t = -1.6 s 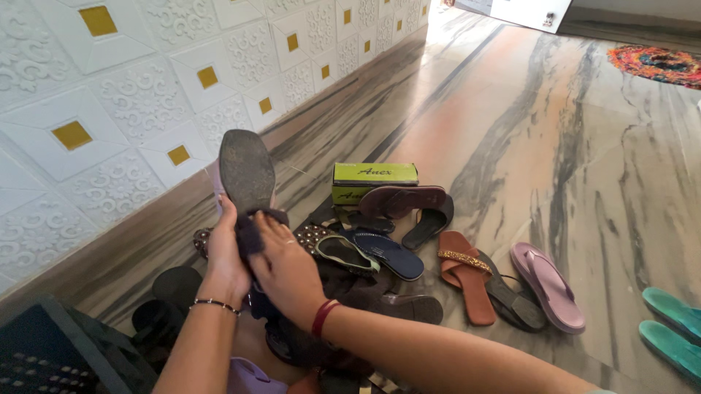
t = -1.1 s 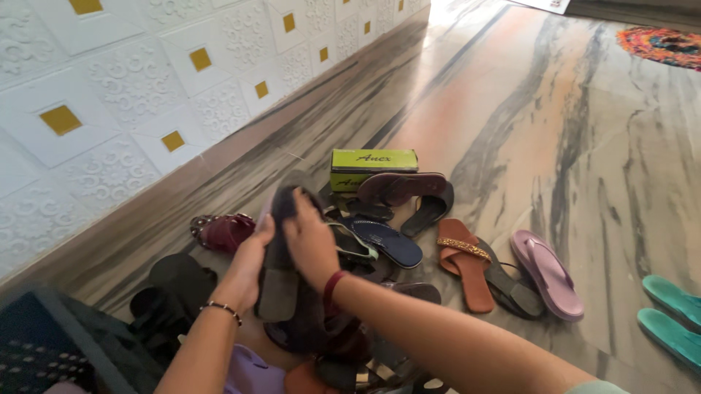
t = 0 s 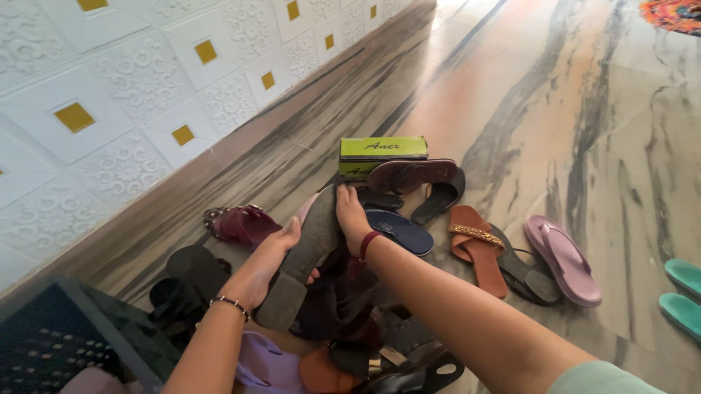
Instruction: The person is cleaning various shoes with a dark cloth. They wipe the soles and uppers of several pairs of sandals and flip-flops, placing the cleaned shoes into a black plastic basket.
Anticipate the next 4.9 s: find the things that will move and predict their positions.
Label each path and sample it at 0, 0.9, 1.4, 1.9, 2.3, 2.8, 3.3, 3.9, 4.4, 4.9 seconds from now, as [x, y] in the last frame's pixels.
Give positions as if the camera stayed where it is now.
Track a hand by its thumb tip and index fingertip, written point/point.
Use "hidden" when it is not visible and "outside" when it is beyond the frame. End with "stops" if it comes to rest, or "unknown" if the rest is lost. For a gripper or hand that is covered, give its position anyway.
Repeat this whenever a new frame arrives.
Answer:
pink cross-strap sandal: [302, 256] [284, 228] [287, 230] [278, 223] [275, 225] [279, 227] [273, 214] [260, 207] [259, 191] [265, 181]
dark cloth: [334, 290] [307, 304] [311, 295] [301, 288] [302, 290] [305, 290] [299, 293] [299, 286] [294, 296] [299, 301]
left hand: [296, 216]/[314, 246] [272, 206]/[276, 214] [274, 209]/[284, 217] [269, 207]/[278, 217] [265, 206]/[269, 217] [269, 206]/[289, 215] [258, 202]/[271, 205] [264, 208]/[257, 198] [249, 197]/[253, 188] [236, 189]/[255, 183]
right hand: [344, 186]/[342, 182] [301, 220]/[290, 225] [295, 206]/[290, 205] [288, 217]/[285, 221] [281, 220]/[282, 229] [288, 205]/[287, 212] [278, 219]/[276, 226] [294, 207]/[296, 198] [271, 233]/[266, 210] [269, 222]/[257, 193]

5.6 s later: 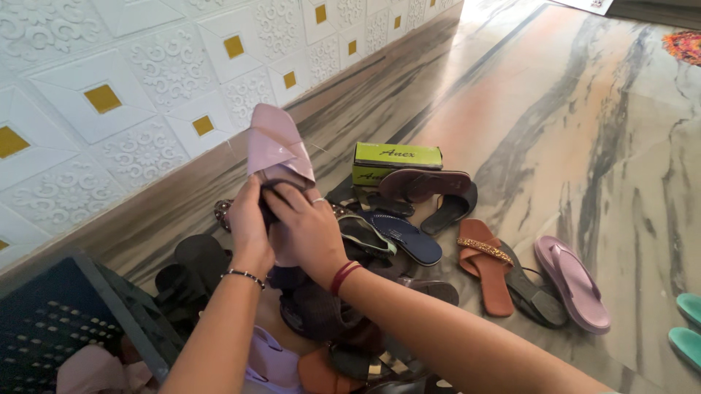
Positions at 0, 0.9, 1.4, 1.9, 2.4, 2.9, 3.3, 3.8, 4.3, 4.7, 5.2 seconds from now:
pink cross-strap sandal: [282, 175] [243, 185] [263, 186] [247, 190] [246, 186] [245, 185] [262, 186] [291, 214] [292, 225] [287, 235] [289, 232]
dark cloth: [309, 295] [289, 290] [310, 287] [302, 283] [300, 277] [298, 274] [297, 280] [335, 273] [342, 268] [350, 276] [344, 274]
left hand: [251, 178]/[267, 176] [211, 184]/[225, 179] [247, 177]/[250, 172] [236, 182]/[240, 175] [242, 185]/[263, 194] [236, 184]/[267, 184] [260, 185]/[274, 189] [295, 215]/[288, 198] [297, 223]/[288, 195] [290, 237]/[285, 212] [290, 227]/[290, 212]
right hand: [283, 223]/[268, 191] [282, 262]/[268, 251] [285, 215]/[292, 206] [271, 228]/[268, 218] [277, 224]/[270, 208] [282, 224]/[276, 210] [282, 208]/[282, 193] [320, 158]/[326, 154] [335, 158]/[347, 150] [318, 174]/[322, 166] [324, 164]/[330, 161]

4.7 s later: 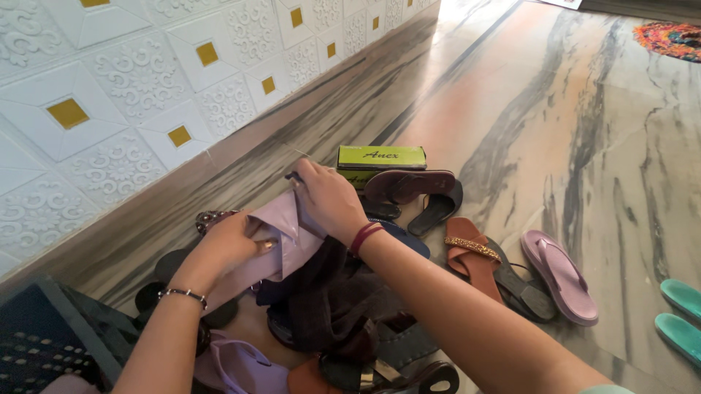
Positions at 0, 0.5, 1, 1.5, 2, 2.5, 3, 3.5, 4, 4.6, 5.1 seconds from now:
pink cross-strap sandal: [268, 246] [270, 244] [283, 229] [236, 205] [227, 199] [209, 195] [212, 196] [232, 216] [206, 201] outside [74, 391]
dark cloth: [329, 290] [323, 289] [320, 299] [288, 296] [292, 297] [285, 301] [284, 304] [301, 311] [290, 305] stops
left hand: [271, 248]/[266, 222] [270, 238]/[270, 223] [285, 220]/[283, 209] [232, 187]/[225, 178] [213, 182]/[202, 171] [198, 179]/[189, 174] [203, 181]/[190, 170] [230, 209]/[221, 199] [185, 209]/[194, 202] outside outside
right hand: [297, 183]/[301, 174] [302, 172]/[308, 168] [333, 156]/[329, 163] [254, 234]/[265, 225] [241, 247]/[246, 222] [236, 244]/[237, 224] [241, 216]/[244, 233] [266, 256]/[292, 237] [228, 211]/[216, 158] outside [34, 375]/[17, 371]

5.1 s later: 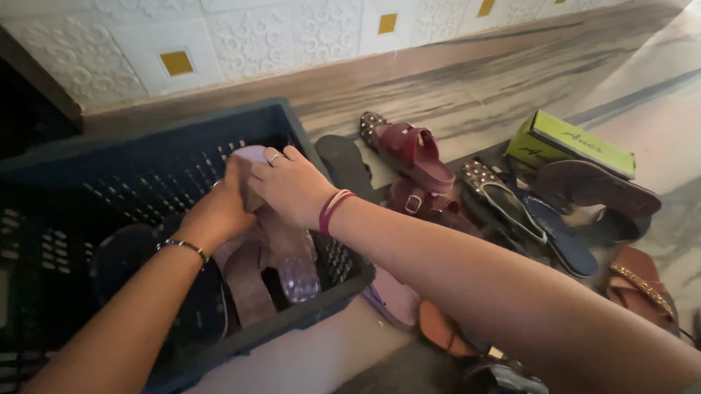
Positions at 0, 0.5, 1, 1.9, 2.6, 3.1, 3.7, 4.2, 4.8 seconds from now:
pink cross-strap sandal: [279, 224] [291, 243] [293, 244] [299, 252] [343, 219] stops
dark cloth: [438, 232] [438, 232] [438, 232] [438, 232] [438, 232] [471, 266] [544, 253] [498, 245] [484, 266]
lilac flip-flop: [392, 298] [392, 298] [392, 298] [392, 298] [392, 298] [392, 298] [392, 298] [392, 298] [407, 279]
pink cross-strap sandal: [243, 276] [243, 274] [245, 261] [253, 272] [275, 240] stops
left hand: [252, 218]/[228, 151] [239, 235]/[247, 208] [224, 245]/[240, 213] [256, 223]/[254, 216] [484, 203]/[464, 202] [489, 256]/[491, 231] [564, 228]/[547, 243] [503, 174]/[511, 189] [387, 239]/[374, 219]
right hand: [276, 196]/[265, 187] [274, 216]/[267, 204] [277, 214]/[271, 200] [274, 227]/[260, 211] [512, 206]/[499, 197] [507, 257]/[502, 247] [575, 167]/[582, 152] [520, 204]/[522, 179] [496, 247]/[482, 213]

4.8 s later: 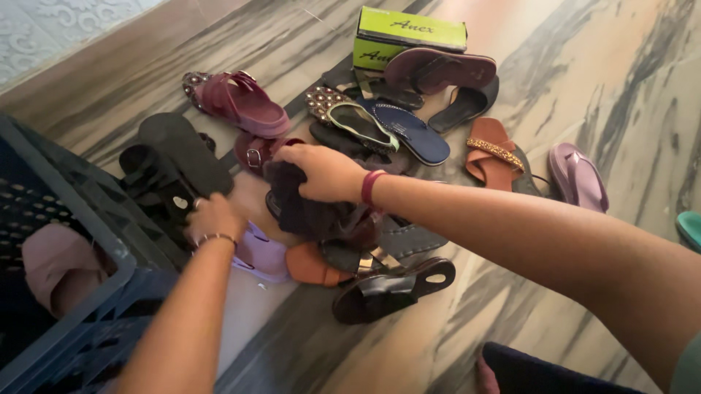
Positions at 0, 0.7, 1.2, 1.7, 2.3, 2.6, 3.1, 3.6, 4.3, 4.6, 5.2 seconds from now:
dark cloth: [312, 208] [320, 208] [275, 163] [263, 148] [275, 143] [282, 148] [281, 146] [290, 149] [291, 162] [309, 112] [308, 123]
lilac flip-flop: [250, 250] [256, 206] [195, 98] [152, 117] [155, 72] [153, 70] [164, 69] [176, 65] [155, 77] [191, 88] [198, 79]
left hand: [233, 213]/[214, 197] [252, 166]/[242, 163] [207, 22]/[193, 31] [175, 28]/[164, 35] outside/[165, 4] outside/[141, 13] outside/[172, 14] outside/[176, 20] [168, 4]/[164, 29] [224, 36]/[213, 51] [236, 42]/[219, 49]
right hand: [303, 188]/[275, 158] [297, 175]/[286, 147] [247, 45]/[249, 22] [208, 38]/outside [201, 8]/outside [188, 8]/[192, 41] outside/[209, 28] outside/[233, 49] [207, 24]/[231, 69] outside outside

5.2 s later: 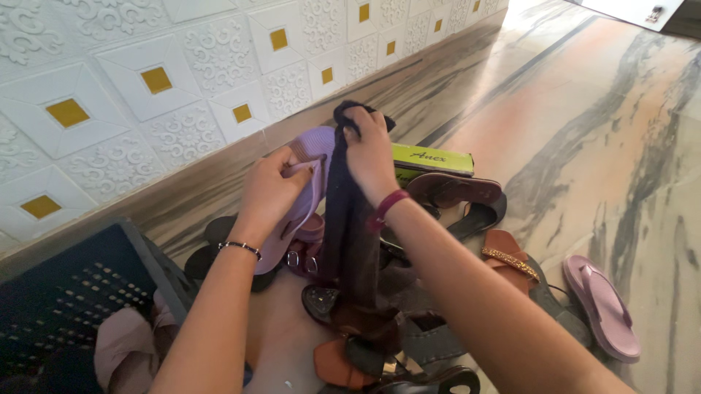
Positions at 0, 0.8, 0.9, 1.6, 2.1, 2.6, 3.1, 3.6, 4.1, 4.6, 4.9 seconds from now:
dark cloth: [353, 224] [333, 242] [335, 246] [343, 246] [342, 267] [337, 271] [351, 250] [320, 285] [335, 283] [348, 270] [319, 296]
lilac flip-flop: [294, 202] [281, 203] [282, 200] [291, 208] [287, 207] [288, 207] [302, 200] [275, 198] [290, 197] [304, 202] [274, 198]
left hand: [308, 170]/[296, 174] [291, 157]/[264, 159] [285, 154]/[265, 160] [290, 167]/[280, 163] [278, 156]/[266, 162] [282, 158]/[279, 166] [295, 156]/[285, 161] [255, 146]/[247, 158] [280, 150]/[271, 158] [298, 148]/[289, 158] [256, 142]/[247, 154]
right hand: [347, 130]/[344, 112] [308, 161]/[316, 127] [302, 166]/[310, 130] [320, 143]/[327, 122] [299, 168]/[311, 146] [297, 174]/[304, 148] [319, 138]/[326, 118] [279, 200]/[291, 161] [300, 173]/[310, 138] [314, 145]/[329, 117] [278, 209]/[289, 165]

